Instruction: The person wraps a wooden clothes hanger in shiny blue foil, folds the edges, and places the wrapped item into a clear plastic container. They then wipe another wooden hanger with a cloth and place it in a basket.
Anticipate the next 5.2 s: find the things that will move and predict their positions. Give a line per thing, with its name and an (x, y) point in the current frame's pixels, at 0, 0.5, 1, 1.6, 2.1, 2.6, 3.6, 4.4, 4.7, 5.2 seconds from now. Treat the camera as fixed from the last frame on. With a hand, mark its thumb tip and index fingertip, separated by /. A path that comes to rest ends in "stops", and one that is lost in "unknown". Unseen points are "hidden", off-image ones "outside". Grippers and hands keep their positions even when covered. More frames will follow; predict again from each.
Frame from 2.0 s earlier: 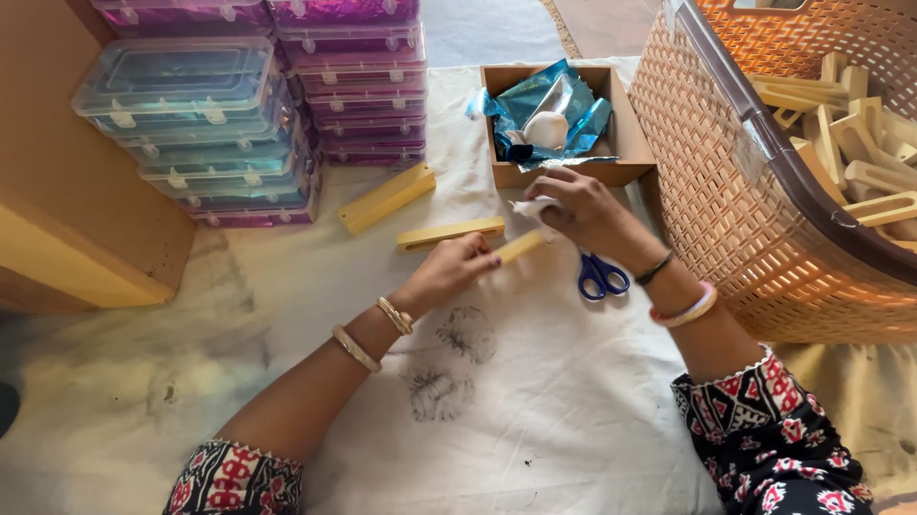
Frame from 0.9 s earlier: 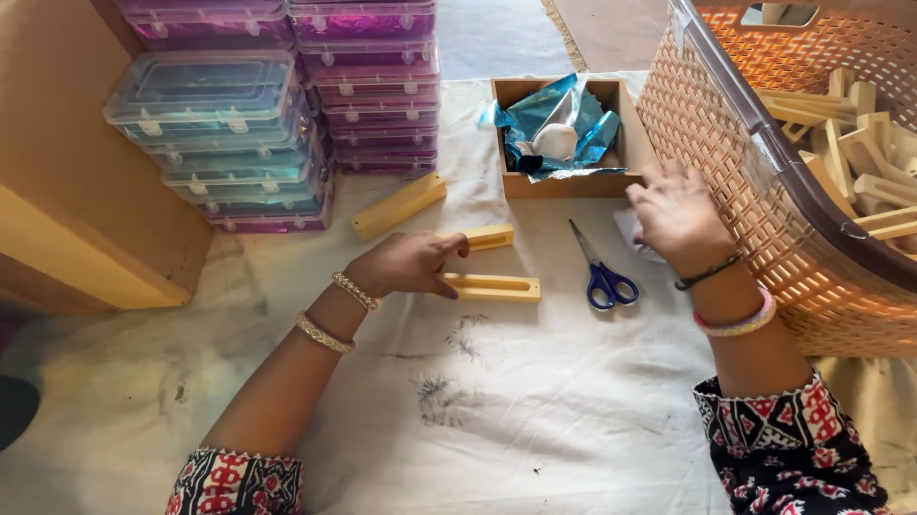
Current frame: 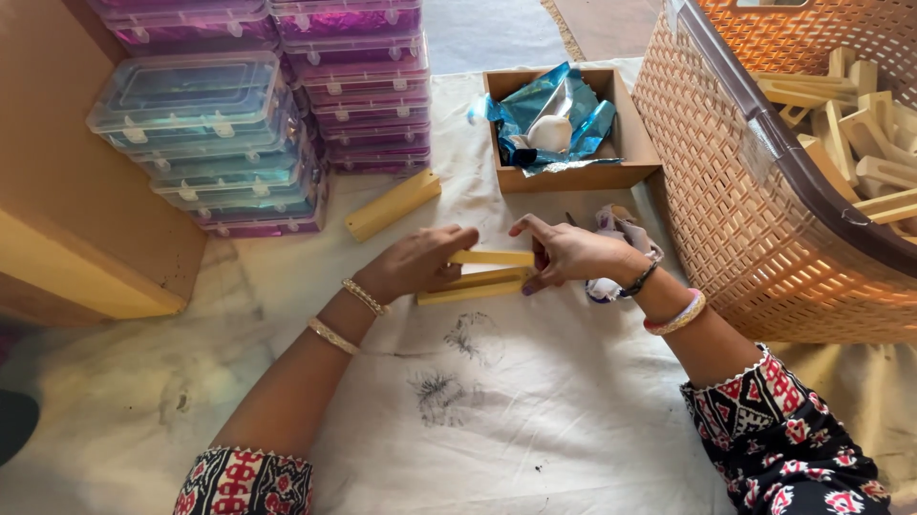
slotted wooden piece: (471, 289) (480, 303) (492, 284) (476, 260) (460, 220) (444, 211) stops
slotted wooden piece: (487, 259) (481, 281) (490, 271) (476, 251) (454, 211) (457, 218) (416, 225) stops
small white rounded block: (549, 132) (549, 132) (549, 132) (549, 132) (549, 132) (549, 132) hidden (560, 111) (540, 144) (587, 96)
shiny blue foil sheet: (547, 109) (547, 109) (547, 109) (547, 109) (547, 109) (547, 109) (547, 109) (523, 136) (527, 109) (535, 119)
left hand: (460, 269)/(465, 247) (468, 320)/(468, 275) (466, 299)/(472, 264) (447, 280)/(441, 269) (447, 241)/(427, 229) (477, 204)/(447, 191) (538, 97)/(533, 92) (544, 121)/(508, 110) (521, 130)/(513, 123) (545, 121)/(541, 121)
right hand: (524, 293)/(515, 240) (525, 297)/(516, 264) (520, 288)/(522, 258) (519, 276)/(515, 243) (522, 281)/(520, 249) (525, 283)/(522, 252) (524, 154)/(542, 108) (583, 87)/(578, 91) (539, 108)/(533, 114) (611, 67)/(614, 72)

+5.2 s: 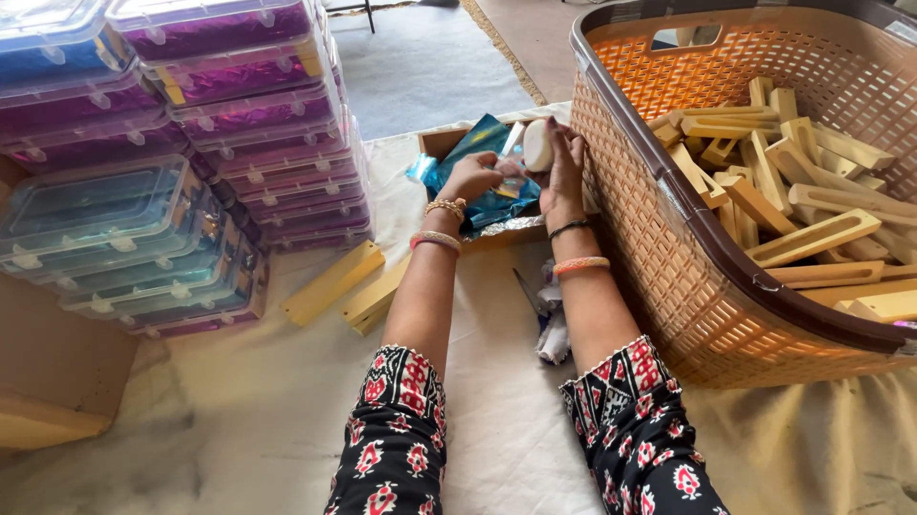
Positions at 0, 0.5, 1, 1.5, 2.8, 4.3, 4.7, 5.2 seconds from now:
small white rounded block: (537, 146) (523, 149) (507, 169) (511, 185) hidden (516, 185) (515, 163) (513, 184)
shiny blue foil sheet: (490, 172) (481, 165) (495, 155) (495, 155) (496, 159) (556, 250) (528, 247) (526, 261)
left hand: (500, 172)/(497, 172) (513, 210)/(514, 208) (514, 180)/(513, 192) (508, 184)/(508, 185) (494, 178)/(498, 148) (521, 201)/(523, 172) (524, 178)/(509, 147) (520, 205)/(523, 176)
right hand: (552, 123)/(559, 123) (501, 167)/(524, 128) (503, 179)/(512, 152) (512, 207)/(519, 197) (540, 68)/(547, 64) (538, 213)/(529, 191) (534, 198)/(531, 179) (521, 186)/(528, 160)

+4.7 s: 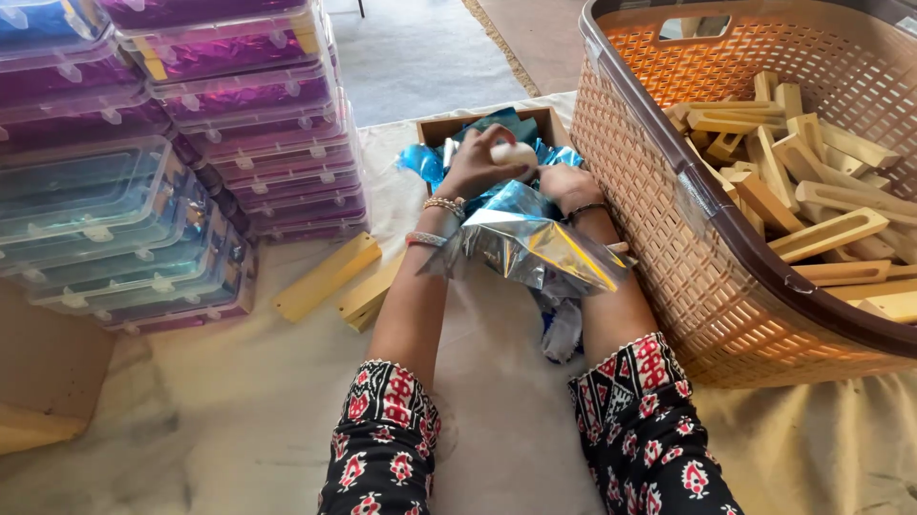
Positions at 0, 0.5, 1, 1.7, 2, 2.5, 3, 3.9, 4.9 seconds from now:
small white rounded block: (513, 154) (509, 176) (503, 185) (487, 206) stops
shiny blue foil sheet: (523, 240) (522, 255) (518, 288) (409, 397) (412, 405) (451, 379) (428, 356) (429, 360) (438, 357)
left hand: (522, 170)/(507, 138) (517, 197)/(520, 168) (486, 169)/(509, 169) (359, 314)/(361, 307) (356, 338)/(349, 316) (405, 401)/(401, 390) (400, 380)/(402, 356) (376, 369)/(394, 366) (361, 377)/(377, 345)
right hand: (530, 191)/(527, 172) (520, 178)/(527, 152) (466, 137)/(472, 125) (441, 323)/(428, 295) (450, 292)/(454, 292) (462, 267)/(467, 258) (433, 285)/(457, 263) (461, 275)/(460, 277) (493, 293)/(481, 292)

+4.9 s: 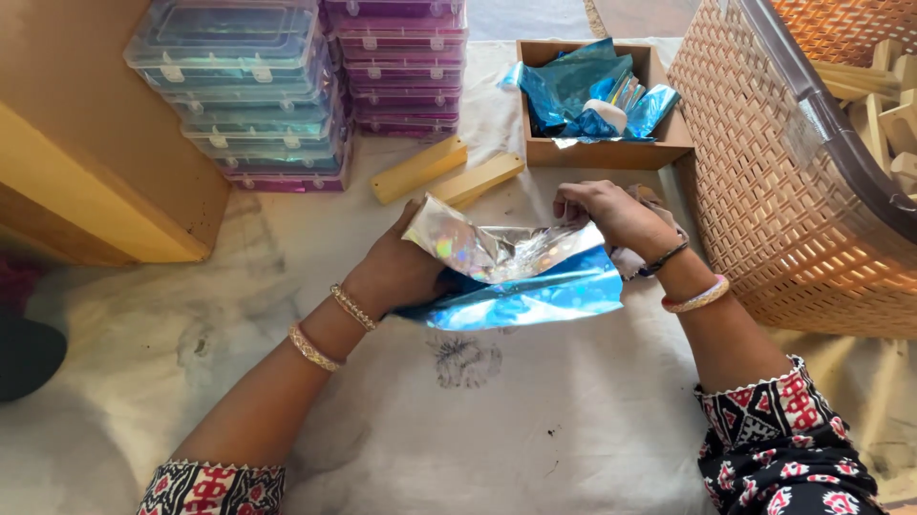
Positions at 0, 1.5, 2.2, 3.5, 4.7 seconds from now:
shiny blue foil sheet: (513, 267) (498, 285) (527, 350) (473, 289) (492, 288)
left hand: (444, 269)/(463, 243) (451, 299)/(454, 262) (501, 308)/(483, 269) (468, 347)/(469, 257) (461, 351)/(466, 263)
right hand: (576, 215)/(565, 213) (545, 326)/(545, 313) (535, 325)/(530, 311) (520, 304)/(511, 295) (539, 334)/(535, 325)

